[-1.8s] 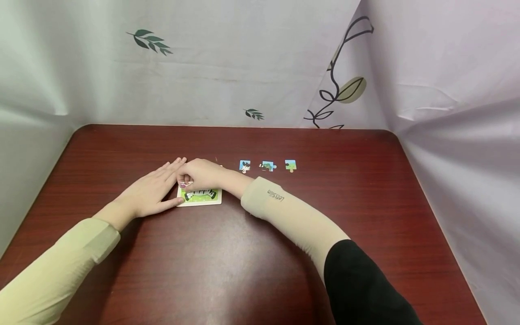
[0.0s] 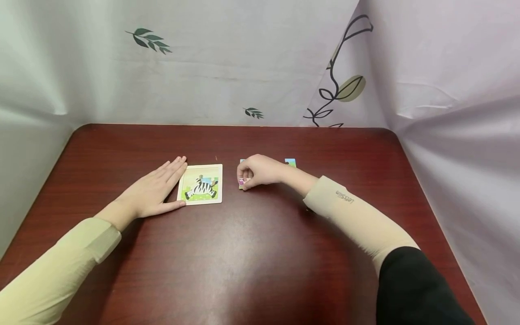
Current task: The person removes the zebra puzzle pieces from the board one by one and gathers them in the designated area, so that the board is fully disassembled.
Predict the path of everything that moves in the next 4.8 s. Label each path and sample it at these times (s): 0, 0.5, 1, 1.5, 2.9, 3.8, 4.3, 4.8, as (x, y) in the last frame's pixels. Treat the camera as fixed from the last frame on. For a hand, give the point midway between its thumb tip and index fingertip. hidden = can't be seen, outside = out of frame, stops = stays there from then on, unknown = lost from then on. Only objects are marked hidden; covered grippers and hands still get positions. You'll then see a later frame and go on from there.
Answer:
right hand: (238, 187) (240, 188) (238, 187) (239, 186) (200, 182) (196, 185) stops

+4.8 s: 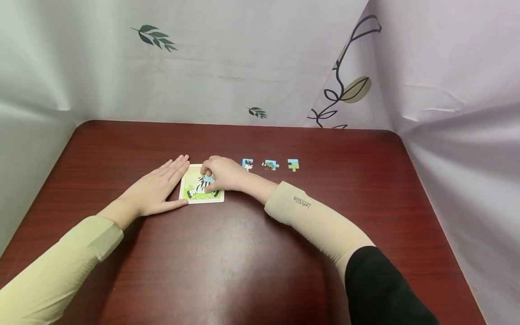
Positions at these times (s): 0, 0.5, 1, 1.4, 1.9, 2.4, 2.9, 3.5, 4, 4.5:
striped zebra body puzzle piece: (204, 183) (203, 183) (204, 182) (202, 181) (204, 182) (212, 177) (239, 173) (265, 182) (273, 185) (273, 186)
right hand: (197, 184) (197, 184) (197, 182) (195, 179) (197, 176) (204, 169) (237, 166) (263, 175) (271, 179) (269, 179)

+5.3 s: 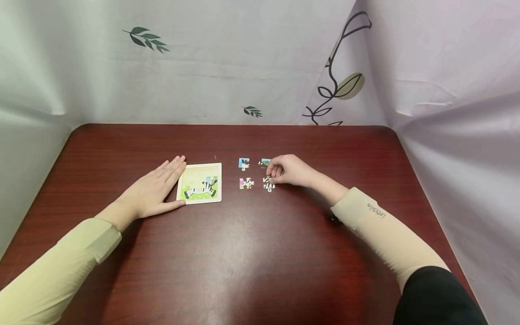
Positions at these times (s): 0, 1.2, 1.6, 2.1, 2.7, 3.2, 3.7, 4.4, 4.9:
right hand: (266, 180) (235, 178) (220, 180) (210, 179) (204, 180) (204, 184) (203, 184) stops

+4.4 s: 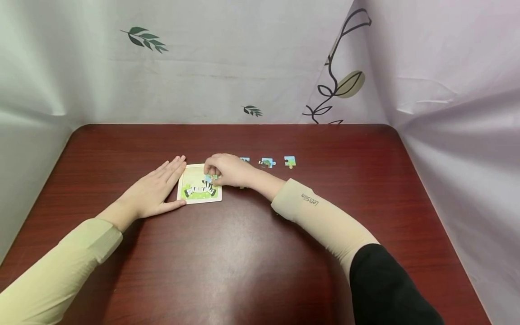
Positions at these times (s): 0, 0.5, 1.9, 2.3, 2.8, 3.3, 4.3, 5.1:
blue and green zebra tail puzzle piece: (210, 180) (209, 180) (210, 182) (207, 175) (226, 169) (250, 169) (289, 180) (294, 181)
right hand: (203, 180) (203, 180) (204, 181) (203, 177) (223, 173) (248, 173) (289, 183) (293, 184)

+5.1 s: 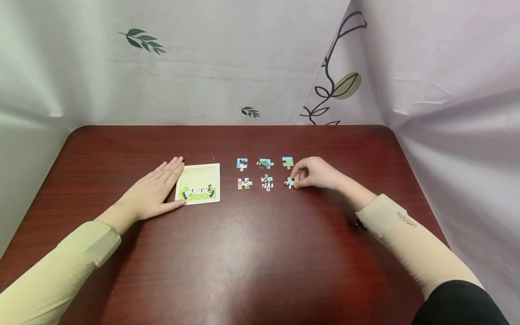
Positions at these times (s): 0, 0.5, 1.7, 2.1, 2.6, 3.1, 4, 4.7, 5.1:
right hand: (291, 184) (290, 182) (271, 176) (250, 182) (227, 185) (202, 188) (181, 191) stops

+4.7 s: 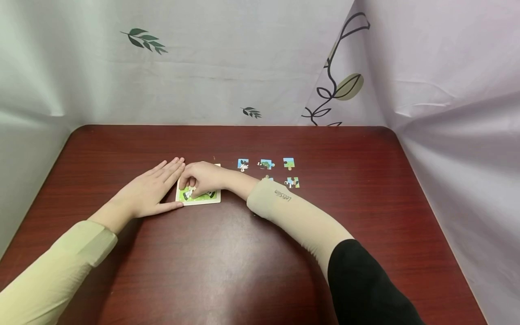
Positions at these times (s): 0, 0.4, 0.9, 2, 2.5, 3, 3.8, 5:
green zebra hoof corner puzzle piece: (186, 195) (186, 195) (186, 194) (201, 186) (218, 191) (240, 203) (247, 208) (246, 208)
right hand: (180, 194) (180, 194) (178, 194) (192, 182) (213, 186) (233, 199) (241, 203) (239, 205)

